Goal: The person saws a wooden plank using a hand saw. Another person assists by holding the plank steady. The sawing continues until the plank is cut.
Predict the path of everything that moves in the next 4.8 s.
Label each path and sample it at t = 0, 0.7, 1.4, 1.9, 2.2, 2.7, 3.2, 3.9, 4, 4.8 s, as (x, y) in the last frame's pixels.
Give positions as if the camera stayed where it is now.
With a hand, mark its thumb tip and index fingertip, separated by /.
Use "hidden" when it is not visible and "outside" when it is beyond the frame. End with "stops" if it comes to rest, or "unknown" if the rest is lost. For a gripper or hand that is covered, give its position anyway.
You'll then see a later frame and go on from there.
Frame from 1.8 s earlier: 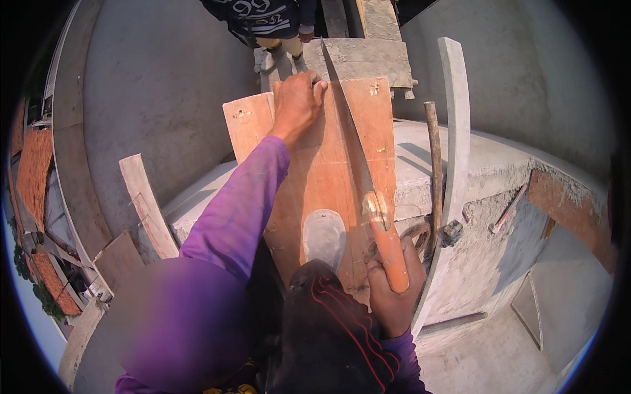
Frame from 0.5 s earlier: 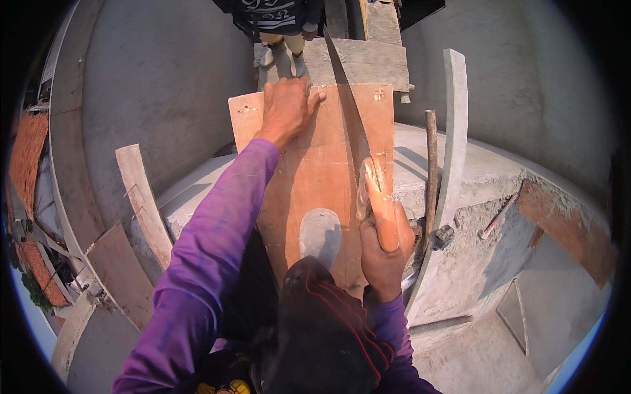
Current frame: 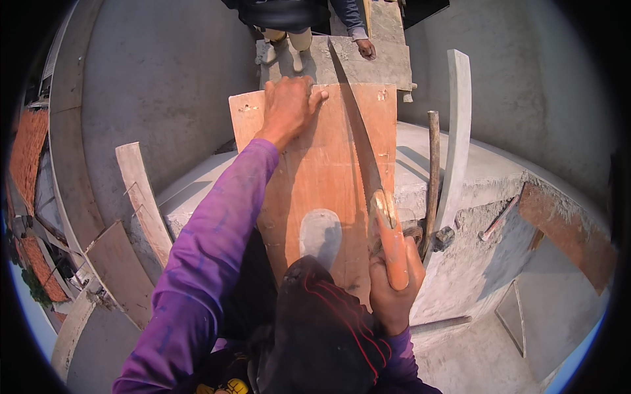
hand saw with orange handle: (375, 182) (363, 181) (366, 178) (365, 182) (374, 178) (382, 198) (370, 165) (367, 152) (360, 113) (381, 212)
left hand: (326, 92)/(309, 91) (320, 95)/(302, 95) (323, 97)/(305, 95) (321, 98)/(304, 96) (323, 98)/(307, 94) (330, 110)/(314, 89) (326, 115)/(312, 92) (332, 113)/(317, 91) (334, 113)/(319, 91) (329, 113)/(314, 92)
right hand: (377, 262)/(380, 244) (363, 262)/(372, 244) (362, 256)/(388, 235) (361, 267)/(383, 231) (372, 260)/(388, 226) (383, 279)/(402, 243) (378, 246)/(393, 204) (376, 228)/(387, 188) (371, 181)/(379, 144) (386, 280)/(397, 244)

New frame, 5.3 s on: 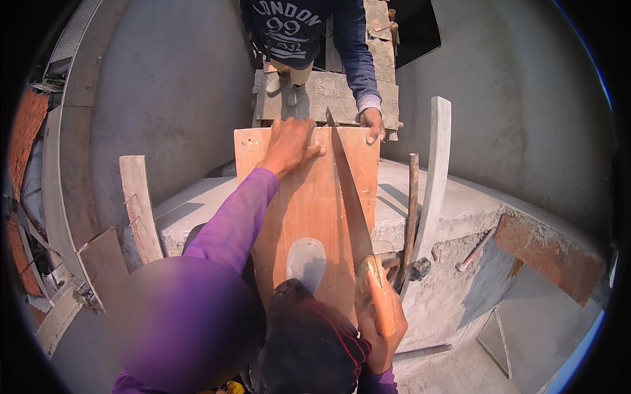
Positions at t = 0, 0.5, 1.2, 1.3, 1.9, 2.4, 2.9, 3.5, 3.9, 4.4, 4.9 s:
hand saw with orange handle: (363, 241) (370, 253) (352, 170) (349, 164) (358, 195) (354, 180) (356, 195) (368, 231) (362, 216) (369, 242) (370, 263)
right hand: (366, 300)/(375, 269) (376, 312)/(386, 280) (355, 229)/(365, 197) (355, 228)/(364, 196) (368, 263)/(376, 229) (361, 233)/(370, 202) (369, 266)/(378, 233) (380, 291)/(384, 256) (374, 279)/(381, 245) (381, 300)/(385, 269) (377, 315)/(385, 282)

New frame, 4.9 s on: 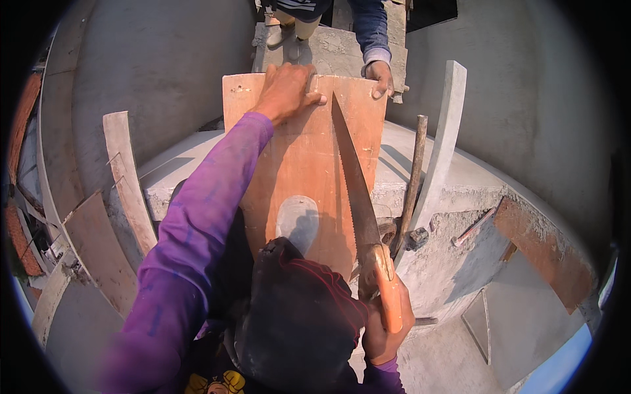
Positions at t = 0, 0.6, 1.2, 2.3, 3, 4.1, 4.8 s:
hand saw with orange handle: (368, 231) (356, 162) (352, 126) (369, 232) (353, 131) (354, 195) (351, 207)
right hand: (371, 291)/(382, 255) (360, 223)/(370, 192) (358, 191)/(366, 160) (374, 288)/(382, 251) (360, 185)/(366, 154) (358, 253)/(367, 215) (358, 270)/(367, 240)

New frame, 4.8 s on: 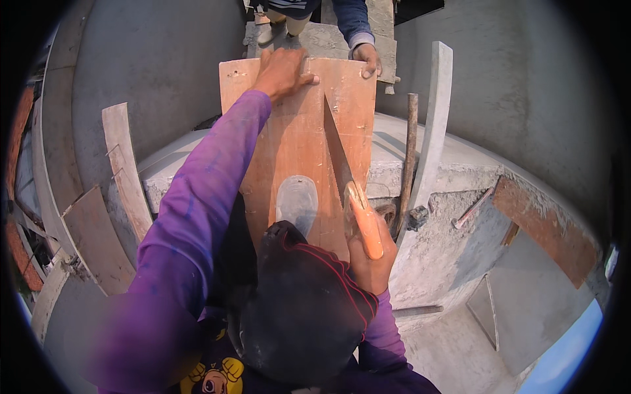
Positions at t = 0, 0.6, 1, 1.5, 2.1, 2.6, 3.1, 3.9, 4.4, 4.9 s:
hand saw with orange handle: (347, 182) (340, 130) (344, 165) (346, 159) (347, 184) (338, 146) (347, 186) (346, 153) (377, 157) (377, 155)
left hand: (317, 79)/(303, 56) (326, 83)/(312, 61) (323, 83)/(308, 65) (321, 83)/(308, 58) (316, 87)/(302, 66) (323, 81)/(309, 61) (315, 84)/(300, 60) (320, 80)/(311, 53) (321, 148)/(321, 133) (323, 150)/(322, 145)
right hand: (359, 245)/(365, 214) (346, 186)/(354, 158) (352, 217)/(358, 187) (355, 209)/(361, 182) (351, 241)/(359, 213) (344, 193)/(352, 166) (360, 248)/(365, 214) (370, 195)/(362, 153) (404, 220)/(404, 166) (405, 213)/(408, 165)

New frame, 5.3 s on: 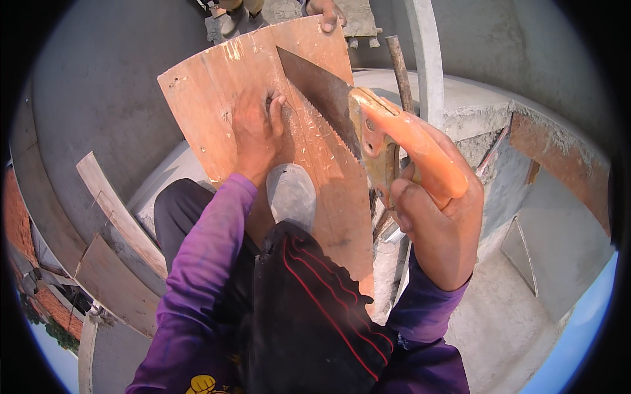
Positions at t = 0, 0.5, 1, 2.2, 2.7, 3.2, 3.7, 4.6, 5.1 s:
hand saw with orange handle: (355, 118) (355, 109) (316, 133) (301, 141) (311, 134) (339, 142) (313, 146) (419, 156) (477, 188)
coil of rusty wire: (381, 215) (381, 215) (381, 215) (414, 227) (408, 224) (403, 219) (395, 211) stops
left hand: (281, 100)/(276, 99) (284, 92)/(272, 48) (311, 153)/(329, 110) (287, 161)/(303, 128) (302, 181)/(321, 132) (318, 192)/(313, 143) (290, 129)/(288, 119) (290, 119)/(293, 109) (292, 114)/(291, 107)
right hand: (409, 192)/(399, 119) (406, 172)/(390, 107) (424, 158)/(399, 127) (434, 211)/(435, 212) (424, 206)/(426, 207) (361, 151)/(375, 141) (322, 215)/(340, 175) (473, 257)/(465, 231) (532, 343)/(534, 310)

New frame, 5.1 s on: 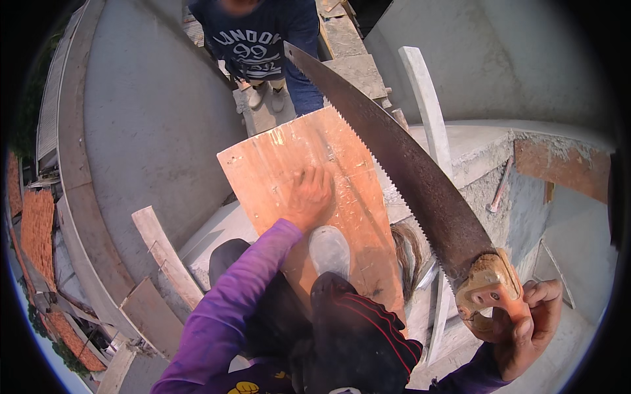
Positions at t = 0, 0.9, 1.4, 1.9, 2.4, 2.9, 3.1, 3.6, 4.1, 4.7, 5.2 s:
hand saw with orange handle: (444, 217) (475, 248) (442, 251) (443, 258) (355, 258) (278, 272) (254, 251) (232, 243) (228, 252) (229, 246) (263, 256)
coil of rusty wire: (407, 256) (407, 256) (407, 256) (407, 256) (407, 256) (407, 256) (406, 252) (405, 244) (477, 272) (539, 231) (504, 245)
left hand: (324, 184)/(323, 179) (289, 133)/(288, 124) (310, 162)/(308, 155) (305, 155)/(304, 146) (262, 268)/(263, 259) (262, 276)/(244, 265) (256, 258)/(237, 249) (227, 234)/(209, 235) (225, 246)/(205, 247) (229, 240)/(209, 242) (267, 256)/(234, 248)
right hand: (529, 318)/(532, 297) (520, 312)/(514, 311) (489, 297)/(487, 298) (489, 311)/(483, 312) (403, 276)/(399, 274) (346, 278)/(329, 262) (395, 185)/(399, 170) (407, 249)/(422, 226) (489, 273)/(499, 259) (536, 255)/(548, 244) (361, 307)/(358, 251)

